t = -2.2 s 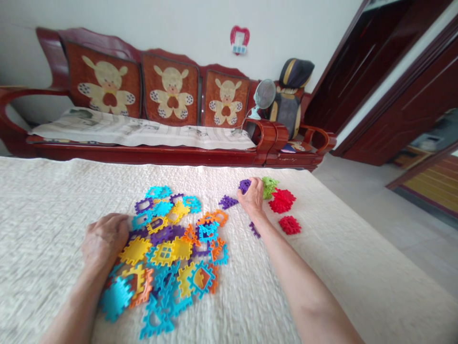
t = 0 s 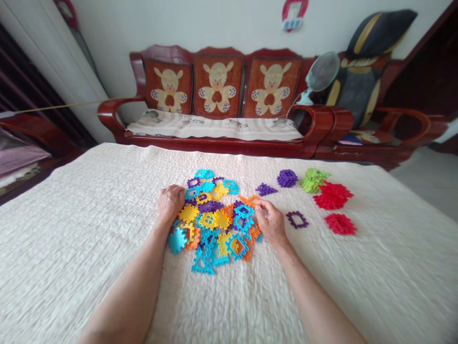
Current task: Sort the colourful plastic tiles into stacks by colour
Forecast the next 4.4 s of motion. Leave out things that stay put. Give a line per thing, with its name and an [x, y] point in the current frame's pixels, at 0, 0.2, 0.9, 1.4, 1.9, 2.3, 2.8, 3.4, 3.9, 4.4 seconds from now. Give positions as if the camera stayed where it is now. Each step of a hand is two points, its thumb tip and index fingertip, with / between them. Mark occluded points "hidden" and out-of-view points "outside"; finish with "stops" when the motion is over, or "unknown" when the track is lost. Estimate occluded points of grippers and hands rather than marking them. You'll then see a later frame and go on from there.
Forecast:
blue square frame tile: [243, 212] [243, 212] [243, 212] [244, 211] [255, 203] [256, 202] [252, 204] [258, 204] [295, 198] [295, 201]
right hand: [257, 207]/[255, 206] [260, 204]/[256, 203] [256, 210]/[256, 211] [249, 213]/[244, 205] [258, 204]/[259, 197] [258, 203]/[259, 199] [256, 203]/[257, 198] [265, 202]/[260, 199] [297, 196]/[294, 193] [292, 223]/[299, 217]

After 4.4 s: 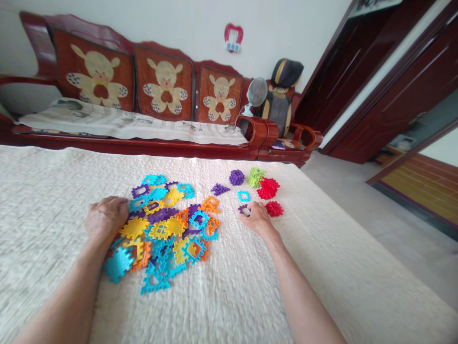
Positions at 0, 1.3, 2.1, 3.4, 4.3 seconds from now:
right hand: [242, 215]/[247, 209] [222, 192]/[216, 193] [192, 196]/[186, 194] [192, 210]/[195, 194] [200, 217]/[201, 200]

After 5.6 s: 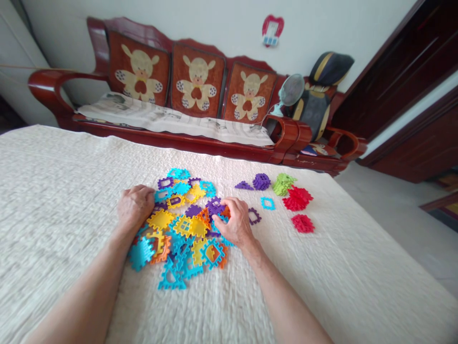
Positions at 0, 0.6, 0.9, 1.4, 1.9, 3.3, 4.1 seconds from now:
purple cut-out tile: [215, 206] [262, 176] stops
solid purple tile: [193, 211] [193, 211] [193, 211] [193, 211] [193, 211] [193, 211] [225, 200]
right hand: [217, 215]/[220, 205] [261, 179]/[265, 176] [263, 178]/[267, 176] [260, 180]/[267, 174] [259, 187]/[266, 177] [221, 209]/[218, 206] [226, 204]/[224, 201]

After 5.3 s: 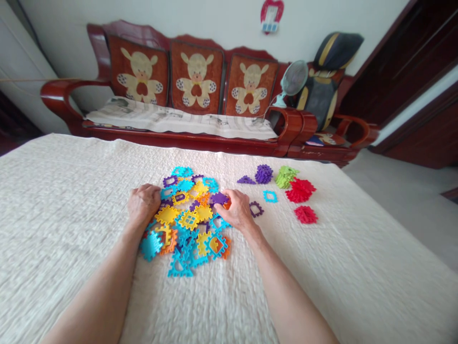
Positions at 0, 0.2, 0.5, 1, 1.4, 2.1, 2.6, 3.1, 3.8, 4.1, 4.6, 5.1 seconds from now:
solid purple tile: [219, 199] [226, 192] [261, 170] stops
purple square frame tile: [217, 208] [217, 208] [217, 208] [217, 208] [217, 208] [217, 208] [215, 208] [225, 183] [224, 190] [235, 183] [245, 193] [245, 194]
right hand: [218, 203]/[221, 194] [225, 199]/[229, 190] [256, 175]/[261, 170] [264, 168]/[268, 164] [253, 183]/[253, 176] [218, 208]/[218, 206] [220, 205]/[218, 204] [228, 190]/[232, 190] [228, 195]/[230, 196] [241, 189]/[241, 188] [250, 193]/[250, 192] [242, 198]/[248, 192]

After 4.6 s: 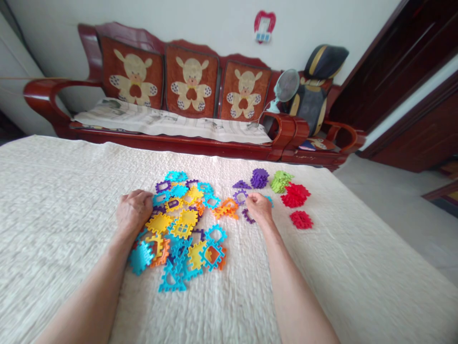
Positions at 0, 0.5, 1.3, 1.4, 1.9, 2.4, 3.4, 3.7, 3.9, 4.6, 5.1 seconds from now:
purple square frame tile: [240, 198] [240, 199] [261, 170] [260, 170] [258, 171] [258, 171] [254, 170] [255, 170] [255, 170] stops
right hand: [246, 198]/[246, 197] [238, 203]/[243, 197] [260, 172]/[264, 169] [261, 171]/[265, 168] [247, 190]/[246, 188] [246, 187]/[244, 181] [251, 176]/[251, 167] [253, 175]/[252, 169] [254, 175]/[252, 169] [257, 175]/[257, 170] [254, 176]/[257, 166]

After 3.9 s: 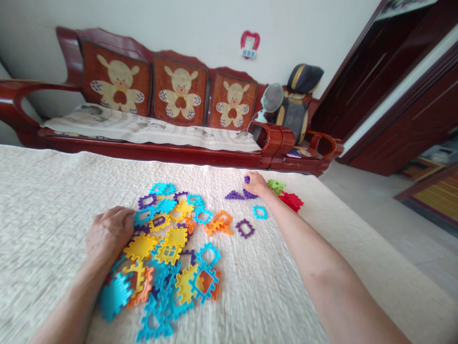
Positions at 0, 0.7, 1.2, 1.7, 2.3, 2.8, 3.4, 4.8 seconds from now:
purple square frame tile: [147, 201] [147, 201] [147, 201] [147, 201] [147, 201] [147, 201] [145, 210] [139, 231]
left hand: [130, 213]/[134, 214] [131, 213]/[135, 214] [131, 213]/[135, 214] [131, 213]/[136, 214] [130, 213]/[136, 212] [129, 217]/[142, 212] [145, 215]/[145, 202] [137, 235]/[140, 232]
right hand: [246, 184]/[244, 178] [249, 185]/[249, 179] [247, 186]/[249, 175] [242, 183]/[244, 172] [208, 224]/[206, 219] stops

